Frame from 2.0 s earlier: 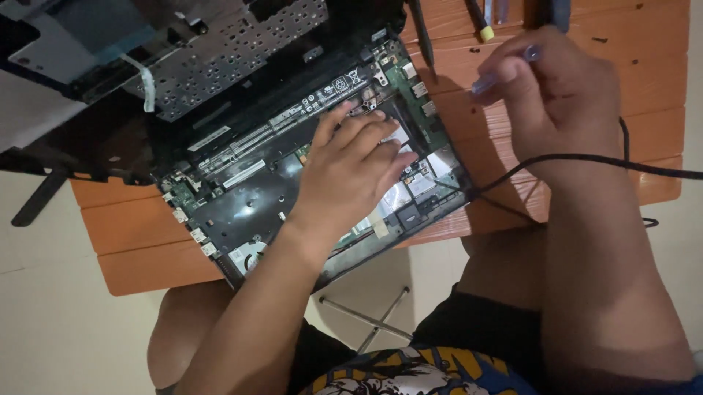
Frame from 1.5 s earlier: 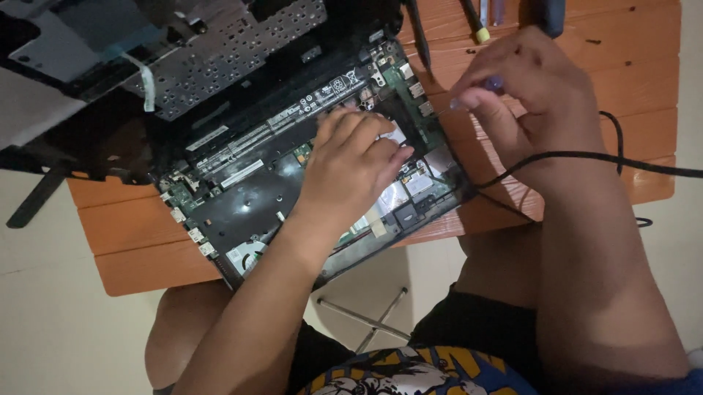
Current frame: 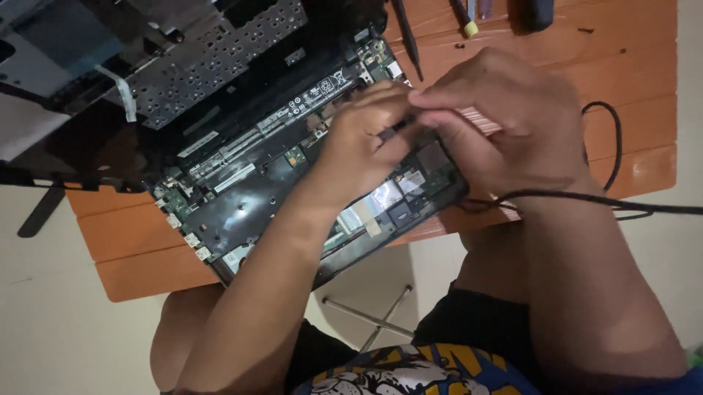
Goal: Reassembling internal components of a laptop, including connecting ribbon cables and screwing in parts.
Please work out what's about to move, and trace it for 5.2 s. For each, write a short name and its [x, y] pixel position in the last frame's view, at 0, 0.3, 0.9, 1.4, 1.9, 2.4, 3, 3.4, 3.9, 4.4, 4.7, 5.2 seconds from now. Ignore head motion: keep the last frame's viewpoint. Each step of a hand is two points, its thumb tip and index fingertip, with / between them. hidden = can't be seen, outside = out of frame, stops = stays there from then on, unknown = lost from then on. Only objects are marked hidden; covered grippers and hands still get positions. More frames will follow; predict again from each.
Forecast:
purple translucent-handled screwdriver: hidden [422, 110] [433, 106] [435, 105] [438, 105] [435, 108] [439, 105] [442, 98] [440, 101] [445, 94] [450, 87] [454, 68]
left hand: [430, 130]/[439, 118] [436, 127]/[447, 112] [437, 124]/[463, 94] [434, 111]/[426, 104] [440, 113]/[416, 116] [448, 120]/[438, 115] [436, 118]/[419, 111] [442, 112]/[439, 104] [442, 123]/[446, 86] [418, 161]/[417, 111] [401, 202]/[389, 157] [404, 174]/[382, 144]
right hand: [421, 108]/[413, 103] [428, 104]/[429, 94] [429, 110]/[444, 95] [418, 97]/[441, 87] [422, 111]/[431, 93] [418, 133]/[421, 94] [418, 116]/[443, 90] [442, 106]/[446, 59] [427, 119]/[429, 90] [444, 81]/[441, 76] [451, 67]/[448, 62] [456, 45]/[453, 61]

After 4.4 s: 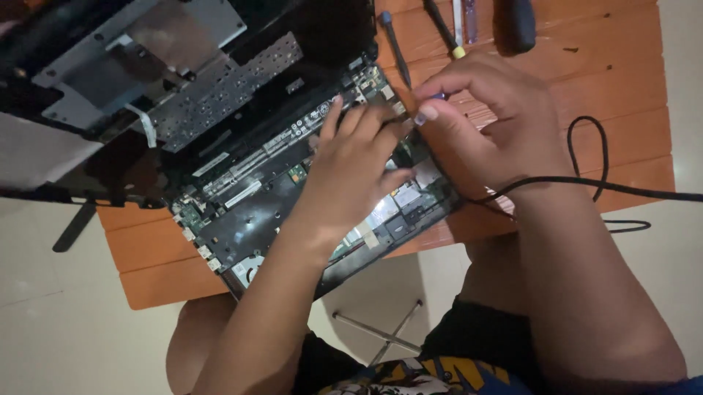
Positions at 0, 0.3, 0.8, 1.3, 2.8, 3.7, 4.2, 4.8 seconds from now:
purple translucent-handled screwdriver: [424, 113] [431, 107] [436, 89] [426, 87] hidden [424, 76] [418, 84] [440, 78]
left hand: [412, 175]/[408, 128] [397, 213]/[384, 171] [399, 187]/[376, 159] [388, 165]/[377, 168] [383, 176]/[367, 153] [374, 158]/[341, 122] [374, 159]/[356, 113] [375, 158]/[363, 117]
right hand: [422, 101]/[421, 97] [430, 89]/[428, 85] [435, 69]/[435, 83] [425, 71]/[428, 70] [428, 86]/[427, 120] [443, 49]/[432, 66] [430, 57]/[427, 74] [465, 39]/[453, 58]

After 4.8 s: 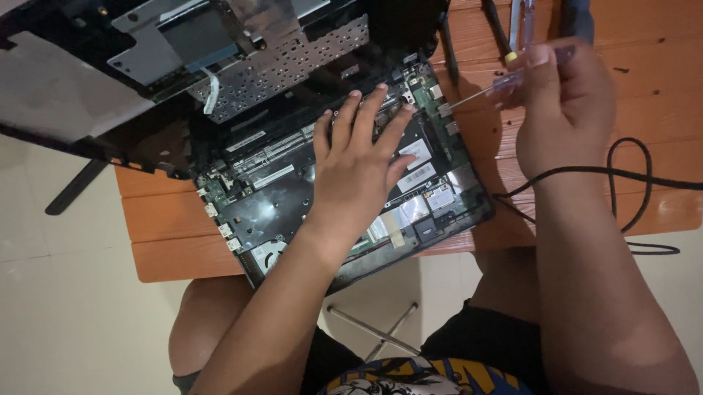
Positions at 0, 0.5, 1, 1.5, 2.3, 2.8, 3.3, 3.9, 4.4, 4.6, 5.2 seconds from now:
purple translucent-handled screwdriver: [503, 82] [509, 89] [498, 101] [494, 105] [487, 115] [475, 144] [474, 145] [473, 150] [478, 155] [480, 156] [502, 139]
left hand: [412, 156]/[408, 113] [409, 156]/[418, 124] [389, 160]/[424, 135] [372, 169]/[429, 148] [389, 164]/[431, 159] [395, 168]/[434, 153] [384, 173]/[433, 154] [388, 170]/[431, 153] [403, 160]/[429, 144] stops
right hand: [541, 45]/[519, 64] [546, 45]/[523, 64] [518, 60]/[504, 90] [512, 63]/[500, 93] [503, 70]/[497, 103] [458, 149]/[466, 174] [459, 150]/[470, 175] [456, 156]/[466, 183] [455, 160]/[460, 186] [456, 161]/[473, 194] [481, 148]/[476, 170]

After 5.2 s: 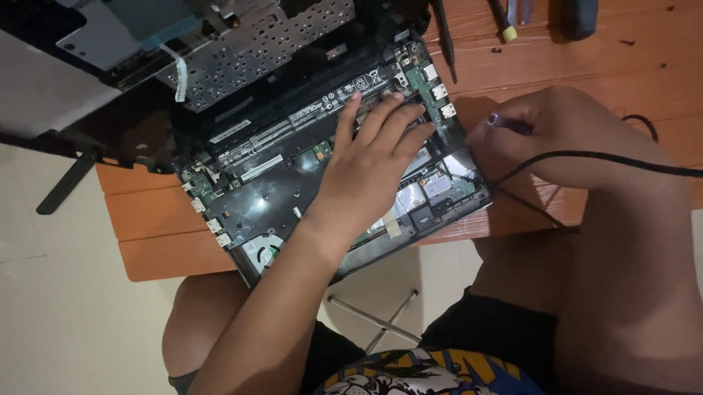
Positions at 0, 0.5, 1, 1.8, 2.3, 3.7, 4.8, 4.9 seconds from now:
purple translucent-handled screwdriver: [501, 122] [502, 110] [567, 71] [506, 114] [494, 125] [473, 166] [475, 140] [479, 131]
left hand: [396, 148]/[427, 129] [383, 146]/[422, 105] [377, 162]/[433, 143] [398, 146]/[426, 133] [398, 148]/[425, 132] [457, 164]/[484, 137] [426, 140]/[421, 126] [420, 139]/[417, 135]
right hand: [480, 132]/[475, 155] [486, 121]/[482, 139] [611, 4]/[558, 25] [508, 69]/[513, 112] [494, 95]/[493, 128] [466, 170]/[487, 173] [462, 163]/[439, 140] [462, 155]/[441, 124]

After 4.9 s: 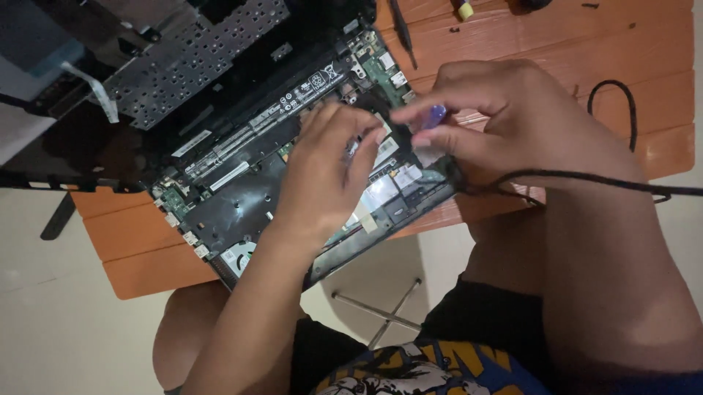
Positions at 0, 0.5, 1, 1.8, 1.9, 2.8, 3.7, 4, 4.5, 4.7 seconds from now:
purple translucent-handled screwdriver: [429, 121] [423, 115] [414, 125] [493, 40] [493, 41] [500, 45] [433, 106] [434, 115] [437, 113] [433, 131]
left hand: [375, 134]/[373, 130] [375, 131]/[378, 120] [380, 142]/[381, 127] [379, 193]/[404, 169] [381, 193]/[406, 168] [373, 176]/[396, 148] [369, 175]/[388, 147] [369, 173]/[390, 143] [367, 171]/[387, 145] [374, 165]/[388, 141]
right hand: [415, 147]/[391, 117] [408, 120]/[396, 92] [409, 126]/[399, 116] outside/[517, 3] outside/[513, 10] outside/[521, 17] [426, 82]/[437, 93] [419, 120]/[422, 117] [422, 123]/[422, 122] [422, 146]/[417, 147]

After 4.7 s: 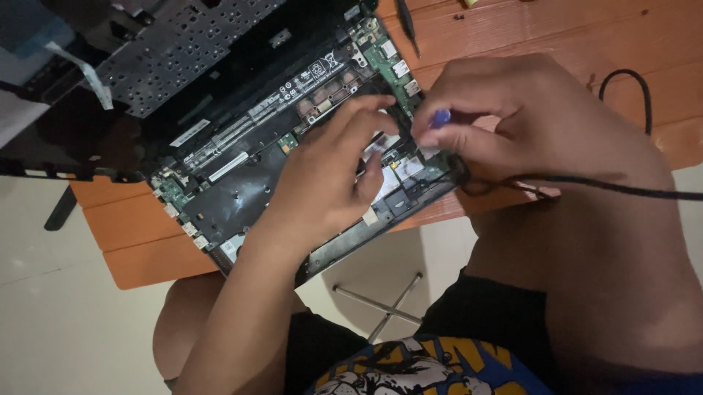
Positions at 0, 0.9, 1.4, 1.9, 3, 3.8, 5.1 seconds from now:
purple translucent-handled screwdriver: [435, 123] [436, 155] [432, 162] [429, 134] [434, 149] [439, 149] [437, 130]
left hand: [375, 157]/[390, 134] [454, 162]/[436, 161] [468, 169]/[458, 166] [454, 142]/[439, 140] [462, 159]/[470, 133] [471, 160]/[463, 140] [425, 188]/[393, 123]
right hand: [424, 138]/[418, 139] [423, 176]/[449, 157] [432, 166]/[438, 152] [416, 149]/[431, 139] [418, 160]/[451, 155] [421, 157]/[471, 156] [437, 139]/[422, 136]

